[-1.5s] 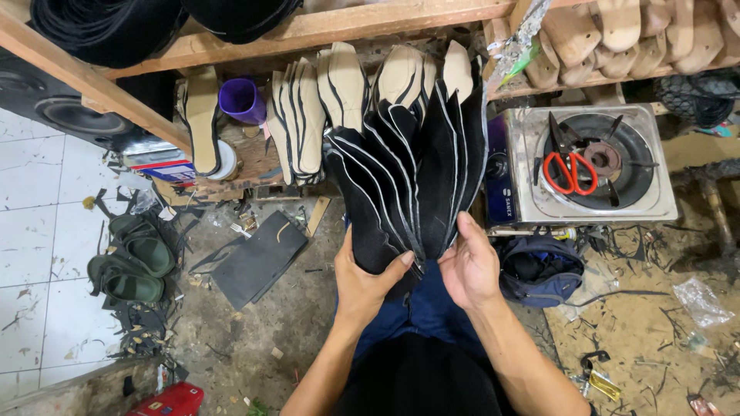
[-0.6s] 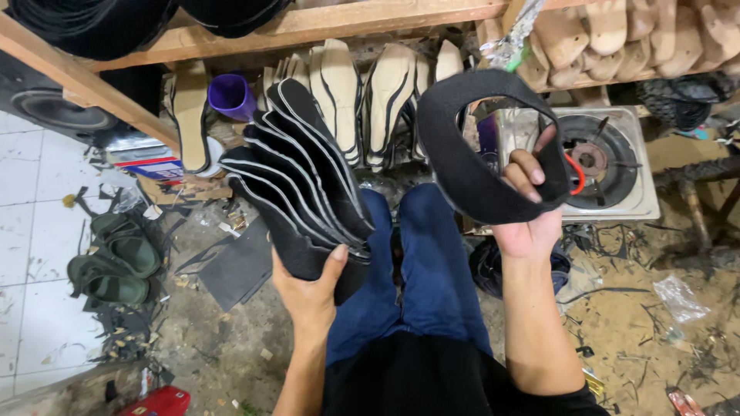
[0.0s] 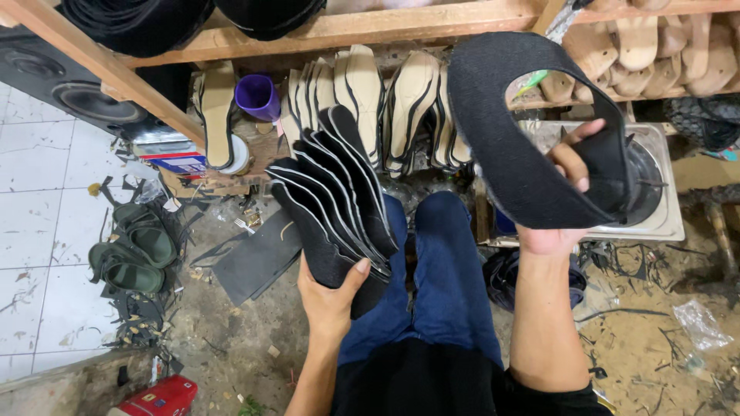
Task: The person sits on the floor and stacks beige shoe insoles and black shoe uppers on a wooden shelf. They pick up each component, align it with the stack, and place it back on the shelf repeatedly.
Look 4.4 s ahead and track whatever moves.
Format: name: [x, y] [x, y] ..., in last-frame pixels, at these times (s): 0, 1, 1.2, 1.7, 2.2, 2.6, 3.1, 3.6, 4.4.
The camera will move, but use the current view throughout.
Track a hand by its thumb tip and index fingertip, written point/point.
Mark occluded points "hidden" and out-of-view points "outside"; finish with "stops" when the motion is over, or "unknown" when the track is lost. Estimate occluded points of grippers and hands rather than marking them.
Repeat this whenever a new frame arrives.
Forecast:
stack of black shoe uppers: [335, 208] [334, 197] [330, 184] [364, 160] [321, 193] [357, 202] [368, 223] [391, 207] [410, 210]
black shoe upper: [534, 133] outside [435, 2] stops
black shoe upper: hidden hidden hidden [410, 122] [515, 135] [487, 138] [412, 183] [448, 192] [483, 182]
left hand: [364, 261]/[336, 233] [365, 250]/[336, 221] [368, 240]/[338, 211] [406, 244]/[382, 215] [376, 250]/[360, 236] [378, 277]/[365, 227] [357, 274]/[356, 229] [381, 254]/[382, 210] [406, 243]/[417, 201]
right hand: [592, 156]/[597, 135] [424, 5]/outside [411, 66]/[409, 43] [415, 176]/[408, 150] [554, 130]/[545, 110] [521, 148]/[499, 142] [425, 206]/[422, 172] [436, 205]/[427, 193] [462, 204]/[450, 197]

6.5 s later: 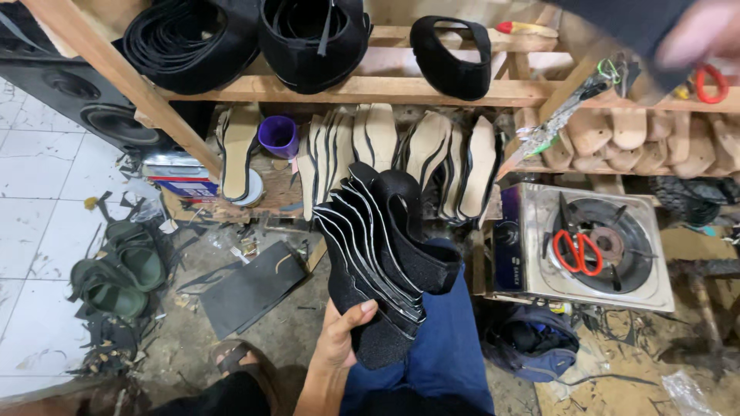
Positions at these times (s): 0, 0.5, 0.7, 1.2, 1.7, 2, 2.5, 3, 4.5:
stack of black shoe uppers: [382, 260] [385, 278] [391, 276] [387, 307] [393, 272] [391, 265] [387, 267] [398, 278] [378, 265]
black shoe upper: hidden [457, 207] [436, 164] [474, 142] [483, 103] [481, 42] [456, 39] [465, 40] hidden
black shoe upper: [419, 237] [435, 264] [438, 252] [434, 251] [430, 249] [426, 243] [424, 248] [433, 255] [419, 239]
left hand: [368, 304]/[368, 269] [380, 317]/[385, 280] [380, 304]/[388, 270] [380, 309]/[385, 273] [377, 314]/[384, 278] [375, 309]/[378, 274] [373, 310]/[375, 279] [382, 323]/[387, 276] [367, 314]/[368, 268]

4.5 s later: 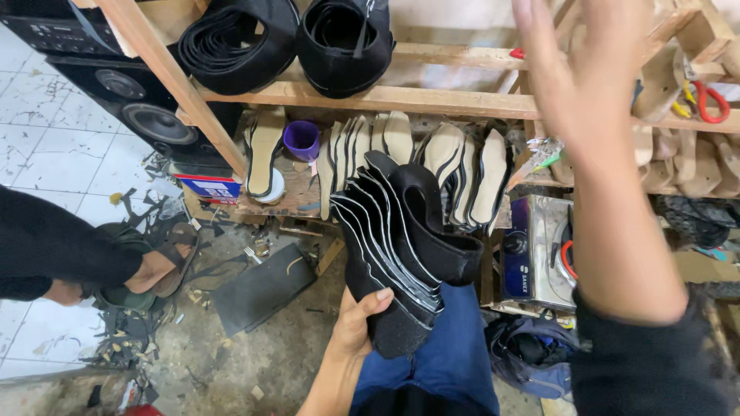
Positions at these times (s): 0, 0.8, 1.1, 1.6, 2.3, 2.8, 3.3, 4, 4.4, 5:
stack of black shoe uppers: [395, 252] [378, 259] [386, 259] [395, 272] [398, 263] [403, 267] [422, 260] [437, 271] [430, 303] [430, 275]
black shoe upper: [435, 229] [496, 188] [487, 169] [454, 179] [500, 156] [502, 192] [485, 214] [561, 213] [594, 185] [648, 81]
left hand: [385, 295]/[385, 256] [396, 309]/[387, 268] [401, 308]/[390, 266] [405, 304]/[396, 266] [406, 303]/[402, 270] [408, 298]/[407, 273] [401, 278]/[408, 264] [435, 339]/[435, 299] [432, 363]/[428, 325] [425, 331]/[427, 303]
right hand: outside [529, 280]/[534, 268] [496, 276]/[499, 260] [467, 292]/[456, 255] [529, 253]/[533, 236] [530, 260]/[537, 247] [520, 276]/[526, 261] [619, 289]/[622, 276] [637, 275]/[637, 263] [620, 197]/[641, 195]

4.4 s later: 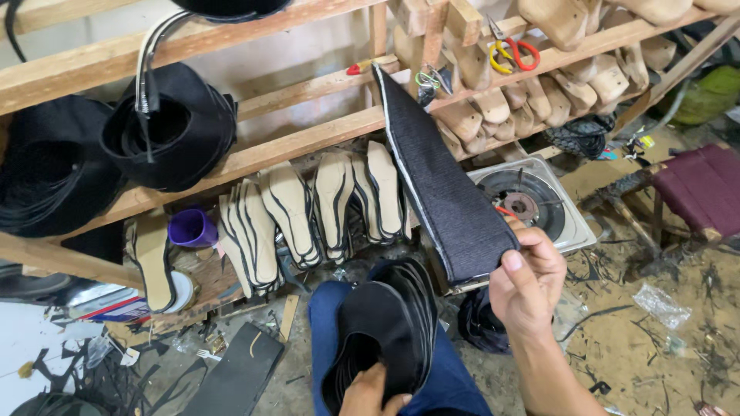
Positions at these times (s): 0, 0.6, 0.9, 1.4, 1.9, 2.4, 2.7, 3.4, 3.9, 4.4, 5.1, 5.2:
stack of black shoe uppers: [382, 335] [356, 321] [335, 327] [307, 318] [332, 334] [336, 326] [338, 310] [333, 311] [305, 298] [323, 287] [300, 313] [320, 310]
black shoe upper: [442, 185] [427, 84] [329, 62] [303, 82] [380, 109] [393, 77] [401, 50] hidden hidden hidden hidden hidden
black shoe upper: hidden hidden hidden hidden hidden hidden hidden hidden hidden [347, 242] [382, 226] [376, 221]
left hand: [406, 397]/[388, 359] [371, 384]/[364, 351] [344, 383]/[338, 352] [322, 376]/[318, 345] [346, 390]/[341, 363] [352, 379]/[349, 356] [349, 365]/[345, 339] [342, 358]/[339, 337] [317, 347]/[315, 328] [339, 344]/[339, 330] [314, 344]/[308, 323] [328, 341]/[321, 314]
right hand: [511, 257]/[508, 244] [455, 198]/[468, 192] [384, 193]/[370, 188] [390, 164]/[398, 157] [460, 171]/[465, 163] [460, 145]/[474, 131] [460, 109]/[475, 93] unknown

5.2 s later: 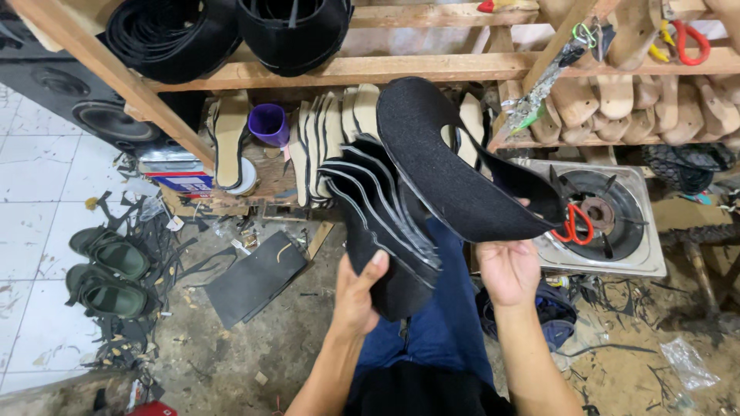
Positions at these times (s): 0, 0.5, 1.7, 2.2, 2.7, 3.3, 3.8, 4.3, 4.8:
stack of black shoe uppers: [382, 229] [402, 244] [385, 247] [370, 225] [371, 236] [372, 231] [392, 265] [374, 259] [420, 225]
black shoe upper: [462, 164] [413, 175] [403, 198] [436, 146] [401, 147] [392, 138] outside outside hidden
left hand: [382, 257]/[379, 233] [398, 266]/[416, 234] [398, 252]/[392, 224] [392, 254]/[394, 234] [387, 253]/[379, 223] [384, 252]/[378, 222] [414, 303]/[415, 276] [391, 288]/[389, 263] [416, 260]/[411, 233]
right hand: [526, 215]/[529, 206] [500, 243]/[497, 224] [459, 265]/[453, 228] [461, 256]/[472, 247] [448, 258]/[442, 256] [447, 252]/[445, 248] outside outside [446, 248]/[433, 240]

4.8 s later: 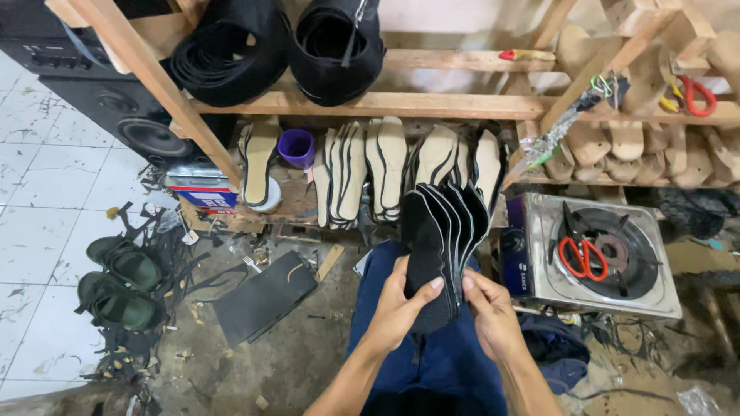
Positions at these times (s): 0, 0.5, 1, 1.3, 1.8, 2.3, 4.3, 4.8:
stack of black shoe uppers: [443, 252] [472, 243] [458, 236] [454, 238] [400, 225] [424, 249] [408, 264] [406, 266]
black shoe upper: hidden [506, 226] [494, 223] [504, 224] [533, 257] [529, 238] hidden hidden
left hand: [441, 285]/[436, 259] [472, 305]/[461, 272] [465, 304]/[455, 275] [455, 297]/[443, 267] [419, 280]/[397, 245] [430, 276]/[419, 247] [406, 280]/[396, 253] [409, 280]/[399, 253]
right hand: [467, 277]/[453, 268] [508, 279]/[478, 258] [485, 279]/[480, 275] [492, 275]/[494, 272] [598, 258]/[587, 259] [570, 256]/[563, 251] unknown

